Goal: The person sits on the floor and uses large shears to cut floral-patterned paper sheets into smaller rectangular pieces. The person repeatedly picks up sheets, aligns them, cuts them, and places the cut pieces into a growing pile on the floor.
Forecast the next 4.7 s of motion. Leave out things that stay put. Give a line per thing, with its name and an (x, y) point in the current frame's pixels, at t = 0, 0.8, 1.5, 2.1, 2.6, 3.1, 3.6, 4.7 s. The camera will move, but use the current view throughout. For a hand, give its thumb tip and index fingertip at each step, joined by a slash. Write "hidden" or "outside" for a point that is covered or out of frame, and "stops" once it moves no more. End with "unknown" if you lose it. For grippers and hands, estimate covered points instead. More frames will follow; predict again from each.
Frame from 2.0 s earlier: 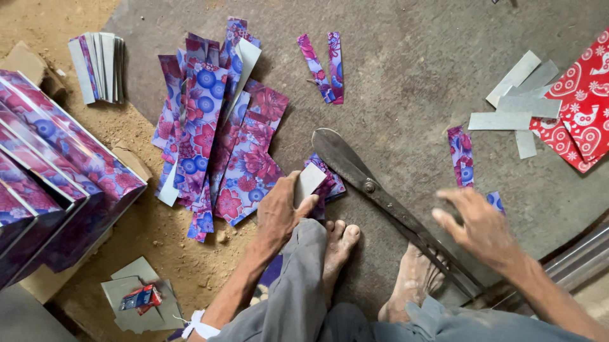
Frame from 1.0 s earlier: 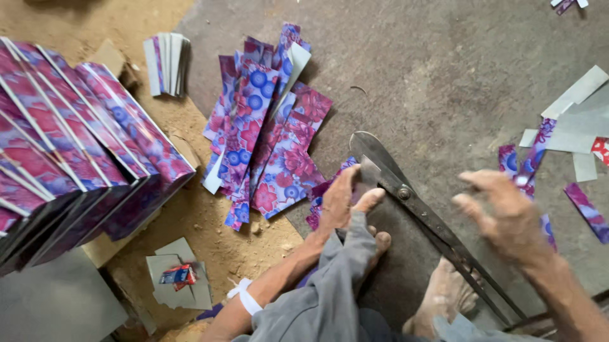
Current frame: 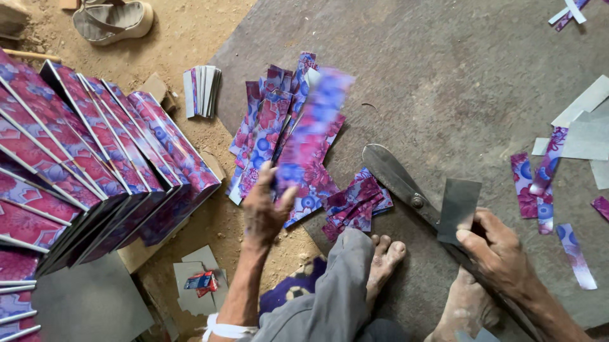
large metal shears: (434, 217) (434, 217) (434, 217) (434, 217) (429, 214) (472, 197) (449, 180) (435, 168)
grey rectangular template: (459, 211) (398, 182) (380, 178) (379, 173) (339, 137) (354, 82) (365, 90) (378, 103)
long floral paper strip with blue circles: (312, 131) (403, 171) (408, 175) (405, 171) (377, 125) (387, 59) (398, 68) (408, 83)
left hand: (295, 188)/(274, 167) (363, 176)/(363, 164) (350, 173)/(353, 164) (369, 169)/(370, 171) (330, 141)/(345, 142) (344, 86)/(353, 83) (358, 93)/(364, 99) (369, 104)/(377, 102)
right hand: (463, 233)/(459, 220) (417, 193)/(408, 173) (401, 204)/(402, 184) (401, 200)/(402, 184) (445, 257)/(463, 224) (472, 277)/(471, 260) (473, 272)/(464, 249) (441, 233)/(451, 245)

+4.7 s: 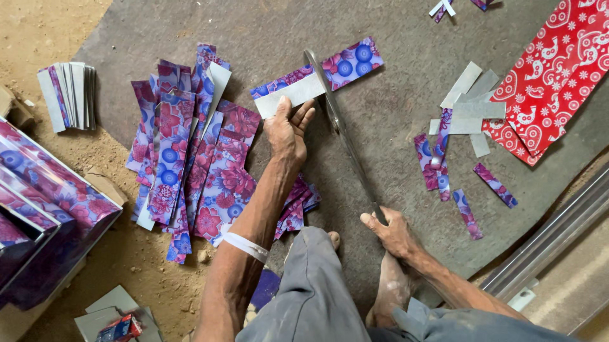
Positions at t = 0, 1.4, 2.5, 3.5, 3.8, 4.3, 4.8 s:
large metal shears: (352, 157) (355, 160) (354, 156) (363, 166) stops
grey rectangular template: (290, 96) (297, 60) (312, 88) (291, 189) (282, 194) (339, 169) (343, 167)
long floral paper strip with blue circles: (317, 74) (304, 36) (335, 103) (300, 191) (300, 194) hidden hidden
short floral paper piece with blue circles: hidden (352, 63) (352, 63) (352, 63) (342, 67) (383, 126) (356, 159)
left hand: (282, 98)/(290, 95) (296, 60)/(270, 34) (309, 89)/(286, 66) (300, 199)/(279, 170) (272, 190)/(281, 180) (328, 174)/(331, 157) (333, 172)/(325, 139)
right hand: (365, 216)/(374, 224) (370, 225)/(372, 219) (364, 219)/(373, 224) (386, 166)/(398, 135) (356, 82)/(352, 41) (397, 139)/(403, 137) (355, 206)/(373, 163)

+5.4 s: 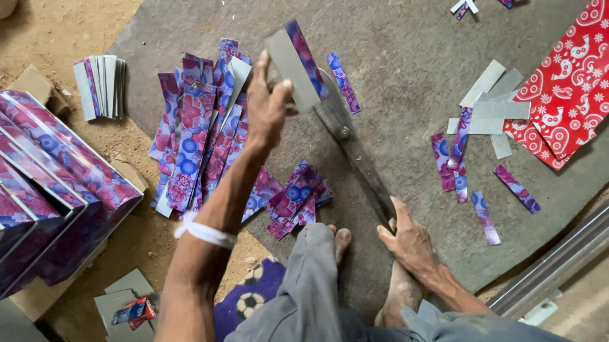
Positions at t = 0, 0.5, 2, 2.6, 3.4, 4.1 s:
large metal shears: (357, 157) (374, 158) (368, 148) (371, 149) (375, 140) (378, 145)
grey rectangular template: (292, 69) (295, 38) (325, 68) (333, 82) (334, 76) (340, 80)
short floral paper piece with blue circles: (306, 60) (311, 31) (331, 40) (334, 47) (322, 43) (329, 49)
left hand: (284, 87)/(260, 50) (292, 55)/(277, 19) (320, 83)/(308, 49) (327, 95)/(317, 62) (328, 89)/(318, 58) (334, 92)/(327, 62)
right hand: (380, 229)/(395, 197) (393, 239)/(393, 230) (383, 217)/(389, 225) (387, 217)/(390, 226) (382, 195)/(392, 209) (401, 233)/(387, 241)

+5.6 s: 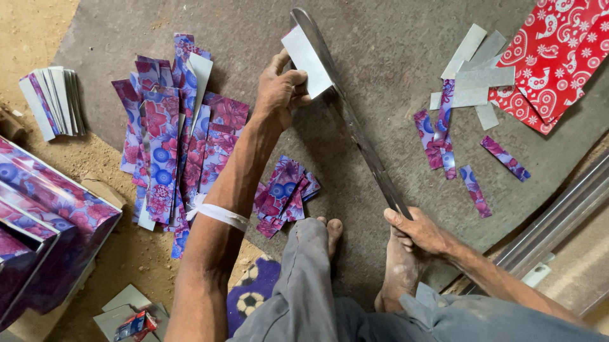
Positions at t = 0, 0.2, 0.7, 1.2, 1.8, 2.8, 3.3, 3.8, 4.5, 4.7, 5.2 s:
large metal shears: (359, 136) (358, 134) (363, 133) (365, 137) (365, 136) (369, 175) (355, 172) stops
grey rectangular template: (307, 62) (307, 62) (265, 49) (281, 63) (283, 66) (271, 142) (280, 173) (286, 180) (207, 251) (205, 270) (118, 302)
short floral paper piece with blue circles: (290, 31) (290, 31) (275, 11) (301, 39) (303, 44) (273, 144) (292, 179) (298, 185) (270, 179) stops
narrow floral offcuts: hidden hidden hidden hidden hidden (321, 64) (321, 64) (418, 117) (439, 141) stops
left hand: (303, 74)/(296, 46) (301, 73)/(295, 47) (252, 59)/(262, 23) (262, 69)/(278, 47) (264, 70)/(280, 48) (276, 164)/(257, 139) (285, 191)/(263, 165) (290, 198)/(269, 171) (321, 236)/(324, 226) (315, 238)/(316, 230) (137, 316)/(133, 291)
right hand: (389, 215)/(401, 230) (391, 212)/(406, 230) (405, 224)/(411, 229) (415, 232)/(406, 212) (412, 227)/(407, 220) (410, 260)/(434, 249) (341, 116)/(351, 86) (426, 136)/(427, 127) (259, 113)/(260, 89) (339, 52)/(351, 35) (349, 159)/(352, 132)

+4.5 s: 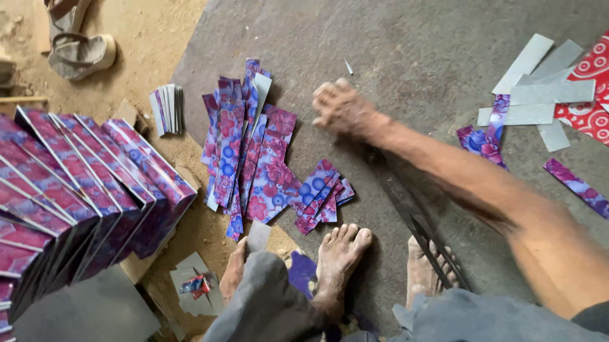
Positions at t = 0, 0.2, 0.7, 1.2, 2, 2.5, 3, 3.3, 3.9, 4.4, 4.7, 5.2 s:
grey rectangular template: (257, 237) (254, 253) (187, 261) (161, 250) (394, 201) (486, 211) (464, 210) (452, 210) (432, 208) (448, 203) (436, 201) (437, 202)
left hand: (361, 244)/(364, 235) (355, 245)/(357, 237) (197, 275)/(198, 256) (168, 295)/(145, 253) (306, 232)/(297, 212) (235, 257)/(247, 235) (257, 281)/(269, 264) (269, 288)/(276, 274) (235, 176)/(224, 177) (240, 181)/(225, 179) (239, 179)/(220, 176) (240, 174)/(223, 172)
right hand: (314, 124)/(318, 102) (394, 67)/(408, 51) (394, 171)/(401, 144) (442, 169)/(448, 153) (404, 189)/(407, 185) (483, 203)/(482, 198) (420, 207)/(421, 193) (421, 211)/(421, 192) (437, 208)/(433, 180) (449, 206)/(450, 180) (440, 202)/(441, 175) (439, 202)/(438, 178)

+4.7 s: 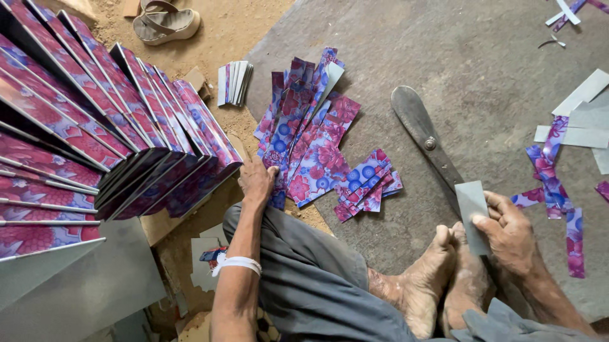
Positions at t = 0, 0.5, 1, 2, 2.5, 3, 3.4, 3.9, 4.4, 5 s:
large metal shears: (444, 168) (444, 168) (444, 168) (444, 168) (444, 168) (444, 168) (444, 168) (444, 168) (451, 177) (475, 203)
grey rectangular template: (474, 218) (475, 218) (477, 217) (428, 171) (409, 162) (417, 171) (419, 170) (420, 172) (381, 144) (366, 111)
long floral paper strip: (290, 119) (290, 117) (295, 118) (403, 153) (485, 196) (494, 204) (495, 199) (490, 195) (425, 139) (402, 93)
left hand: (277, 169)/(259, 162) (279, 164)/(262, 159) (265, 161)/(252, 152) (391, 154)/(389, 145) (392, 162)/(392, 149) (391, 167)/(393, 157) (389, 167)/(392, 158) (393, 170)/(393, 163) (380, 147)/(390, 148) (362, 112)/(372, 113)
right hand: (479, 218)/(481, 194) (478, 218)/(478, 197) (479, 218)/(481, 196) (426, 188)/(435, 157) (414, 179)/(419, 156) (437, 198)/(443, 185) (439, 195)/(445, 184) (441, 200)/(444, 190) (464, 236)/(480, 211) (519, 307)/(526, 316)

